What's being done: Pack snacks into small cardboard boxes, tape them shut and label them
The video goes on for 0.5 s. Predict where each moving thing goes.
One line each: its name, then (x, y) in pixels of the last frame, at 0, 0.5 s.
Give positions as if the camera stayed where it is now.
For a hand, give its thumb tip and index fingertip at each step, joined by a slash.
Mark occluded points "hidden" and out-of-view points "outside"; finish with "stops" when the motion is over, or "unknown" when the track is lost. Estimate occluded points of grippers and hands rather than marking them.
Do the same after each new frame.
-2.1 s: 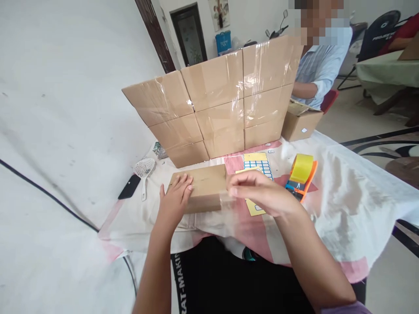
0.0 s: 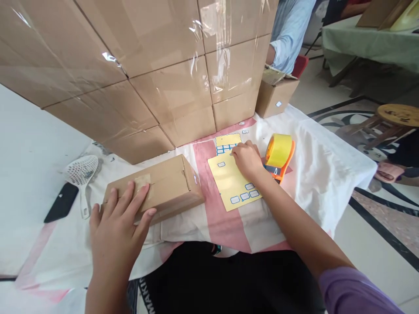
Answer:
yellow backing sheet with a few labels: (234, 181) (223, 190)
right hand: (236, 152)/(232, 155) (209, 169)/(208, 172)

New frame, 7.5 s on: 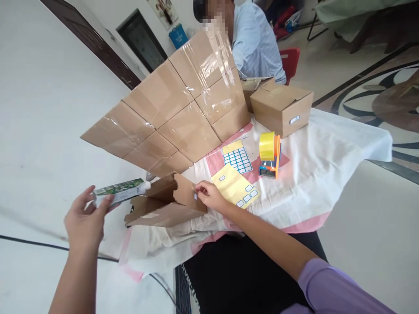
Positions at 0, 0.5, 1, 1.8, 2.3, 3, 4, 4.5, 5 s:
small cardboard box: (167, 204) (168, 206) (164, 204) (154, 210) (155, 218) stops
green and white snack pouch: (121, 192) (157, 201) (160, 209) (164, 222) stops
small blue-edged white label: (195, 196) (195, 196) (193, 197) (192, 199) (192, 202) (192, 202) (195, 200) (230, 172) hidden
left hand: (116, 193)/(99, 187) (156, 203)/(155, 194) (158, 211)/(165, 206) (167, 233)/(167, 218) (168, 241)/(167, 225) (168, 243)/(168, 227) (167, 241)/(167, 226) (168, 240)/(167, 225) (168, 244)/(168, 229)
right hand: (198, 193)/(195, 191) (199, 193)/(197, 191) (196, 207)/(190, 196) (195, 205)/(193, 198) (194, 208)/(193, 201) (192, 205)/(194, 202) (197, 197)/(198, 195) (233, 177)/(229, 174) (237, 173)/(233, 169)

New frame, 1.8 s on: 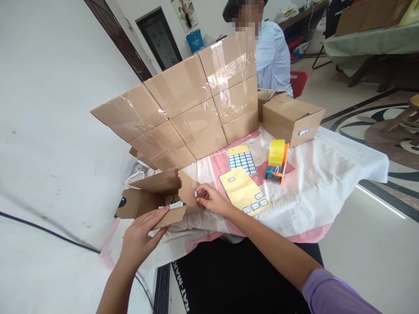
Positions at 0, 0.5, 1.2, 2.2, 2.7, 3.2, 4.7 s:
small cardboard box: (157, 199) (157, 207) (157, 208) (158, 208) (158, 207) (157, 210) (161, 221)
small blue-edged white label: (196, 194) (196, 196) (196, 196) (201, 194) (235, 172) hidden (244, 168)
left hand: (167, 224)/(169, 209) (166, 233)/(168, 216) (167, 235)/(169, 218) (166, 233)/(168, 217) (167, 232)/(168, 216) (166, 237)/(169, 220) (167, 244)/(178, 229)
right hand: (198, 200)/(196, 193) (197, 203)/(197, 196) (195, 200)/(198, 196) (204, 191)/(204, 189) (238, 178)/(234, 175) (242, 175)/(238, 171) (204, 229)/(197, 184)

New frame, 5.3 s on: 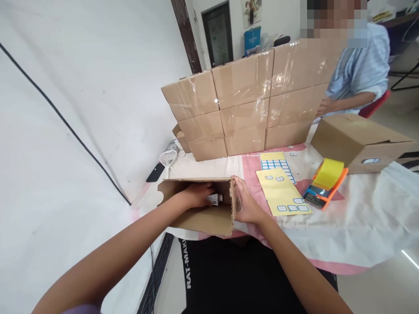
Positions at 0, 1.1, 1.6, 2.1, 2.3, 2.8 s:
small cardboard box: (198, 207) hidden (199, 194) (201, 194) (203, 192) (206, 186)
green and white snack pouch: (213, 199) (210, 185) (211, 186) (215, 189) (217, 191) (213, 189)
left hand: (211, 204)/(217, 191) (208, 194)/(214, 184) (206, 192)/(215, 183) unknown

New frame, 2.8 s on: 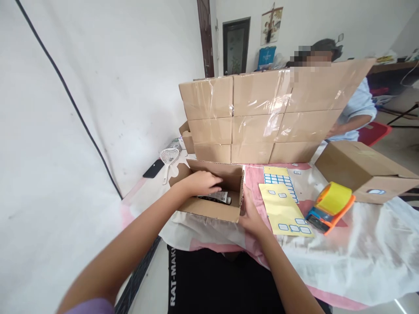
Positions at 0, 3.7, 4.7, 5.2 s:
small cardboard box: (209, 192) (302, 218) (378, 205) (378, 205)
orange tape dispenser with yellow roll: (331, 207) (347, 206) (339, 211) (338, 210)
left hand: (217, 190)/(221, 187) (256, 204)/(251, 190) (321, 224)/(308, 221) (316, 224)/(303, 217)
right hand: (228, 213)/(242, 182) (345, 195)/(341, 191) (321, 199)/(324, 188) (319, 194)/(323, 189)

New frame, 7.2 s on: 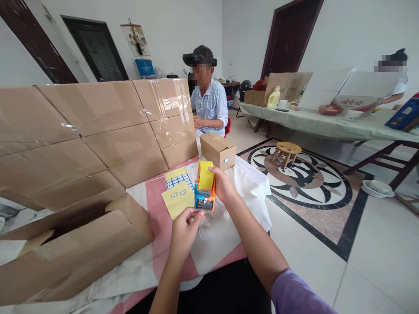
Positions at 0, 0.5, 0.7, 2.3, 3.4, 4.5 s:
orange tape dispenser with yellow roll: (206, 185) (200, 187) (200, 184) (198, 188) stops
left hand: (203, 211)/(202, 215) (197, 211)/(197, 215) (199, 211)/(198, 218) (197, 212)/(193, 227) (198, 214)/(195, 227) (200, 214)/(198, 222)
right hand: (207, 168)/(204, 171) (207, 173)/(199, 175) (200, 179)/(194, 173) (201, 174)/(198, 175) stops

